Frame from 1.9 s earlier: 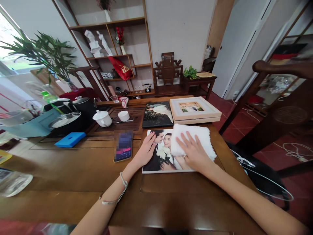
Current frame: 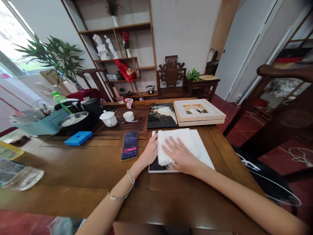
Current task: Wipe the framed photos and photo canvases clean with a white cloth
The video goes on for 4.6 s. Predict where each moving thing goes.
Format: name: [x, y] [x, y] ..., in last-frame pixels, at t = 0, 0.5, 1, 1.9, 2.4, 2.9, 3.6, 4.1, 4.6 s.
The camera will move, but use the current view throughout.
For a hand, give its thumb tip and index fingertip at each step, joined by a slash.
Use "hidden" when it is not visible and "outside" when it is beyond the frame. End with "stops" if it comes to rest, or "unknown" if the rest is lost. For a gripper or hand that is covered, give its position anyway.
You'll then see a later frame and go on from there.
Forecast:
white cloth: [177, 147] [194, 141] [196, 142] [196, 137] [184, 145] [197, 157] [198, 145] [191, 142] [184, 170]
right hand: [175, 160]/[165, 146] [187, 151]/[179, 138] [189, 152]/[182, 140] [193, 145]/[184, 134] [188, 160]/[173, 149] [198, 167]/[185, 161] [195, 161]/[182, 145] [186, 154]/[177, 139] [183, 186]/[164, 166]

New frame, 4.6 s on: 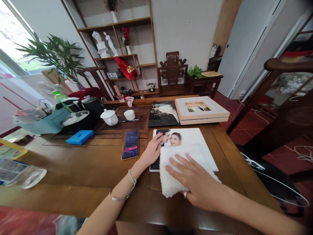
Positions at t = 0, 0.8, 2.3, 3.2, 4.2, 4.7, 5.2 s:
white cloth: [186, 170] [180, 168] [190, 139] [165, 128] [191, 138] [181, 157] [204, 142]
right hand: [185, 187]/[166, 166] [174, 189]/[163, 164] [183, 151]/[176, 138] [158, 132]/[158, 132] [187, 148]/[178, 138] [183, 172]/[168, 158] [195, 150]/[190, 142]

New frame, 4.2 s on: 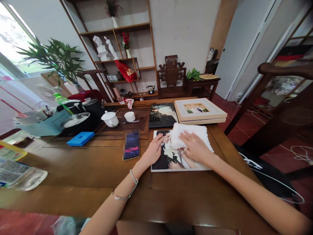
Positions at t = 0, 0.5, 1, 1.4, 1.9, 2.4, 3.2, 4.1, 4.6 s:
white cloth: [191, 138] [182, 156] [203, 142] [181, 167] [210, 153] [191, 164] [183, 148] [185, 140] [194, 136]
right hand: [188, 148]/[179, 138] [184, 170]/[169, 157] [195, 150]/[190, 142] [173, 183]/[164, 165] [196, 156]/[195, 150] [188, 179]/[175, 162] [186, 162]/[172, 150] [188, 154]/[173, 144] [192, 147]/[181, 136]

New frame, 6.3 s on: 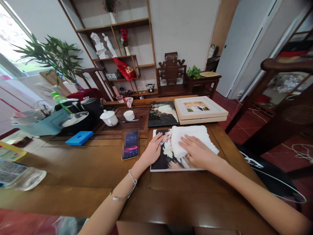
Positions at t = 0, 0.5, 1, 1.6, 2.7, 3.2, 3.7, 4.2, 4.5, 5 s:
white cloth: [193, 141] [186, 143] [186, 148] [184, 145] [183, 153] [182, 149] stops
right hand: [192, 154]/[179, 145] [189, 156]/[175, 147] [189, 161]/[176, 154] [186, 158]/[173, 149] [185, 167]/[173, 160] [185, 161]/[173, 153] [187, 161]/[173, 156] [185, 164]/[172, 156] stops

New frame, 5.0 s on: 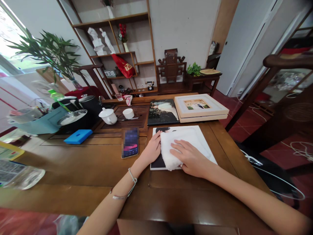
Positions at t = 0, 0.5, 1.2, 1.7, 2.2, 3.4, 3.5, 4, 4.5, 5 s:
white cloth: [182, 149] [182, 146] [185, 145] [186, 161] [199, 141] [186, 138] [192, 133] [184, 146] [202, 146] [194, 138]
right hand: [184, 163]/[171, 153] [184, 159]/[172, 151] [187, 157]/[174, 151] [188, 170]/[175, 167] [192, 152]/[185, 147] [188, 150]/[175, 141] [191, 145]/[180, 134] [187, 158]/[173, 148] [194, 158]/[187, 147] [186, 150]/[182, 142]

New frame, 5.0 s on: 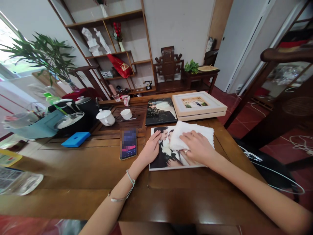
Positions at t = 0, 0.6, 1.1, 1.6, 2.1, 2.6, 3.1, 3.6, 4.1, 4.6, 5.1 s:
white cloth: [192, 137] [179, 160] [176, 166] [197, 154] [206, 150] [191, 161] [188, 135] [181, 140] [179, 150] [182, 143] [187, 135]
left hand: [158, 142]/[164, 134] [156, 137]/[160, 130] [156, 135]/[160, 130] [160, 141]/[162, 133] [160, 141]/[163, 133] [160, 141]/[163, 133] [160, 141]/[163, 133] [159, 141]/[163, 132] [158, 143]/[162, 133] [159, 141]/[162, 132] [160, 141]/[162, 132]
right hand: [184, 149]/[180, 141] [175, 175]/[165, 161] [174, 188]/[161, 169] [212, 167]/[197, 167] [196, 148]/[194, 148] [190, 174]/[182, 171] [185, 149]/[175, 139] [186, 152]/[170, 143] [189, 161]/[171, 156] [186, 156]/[170, 148] [188, 147]/[175, 137]

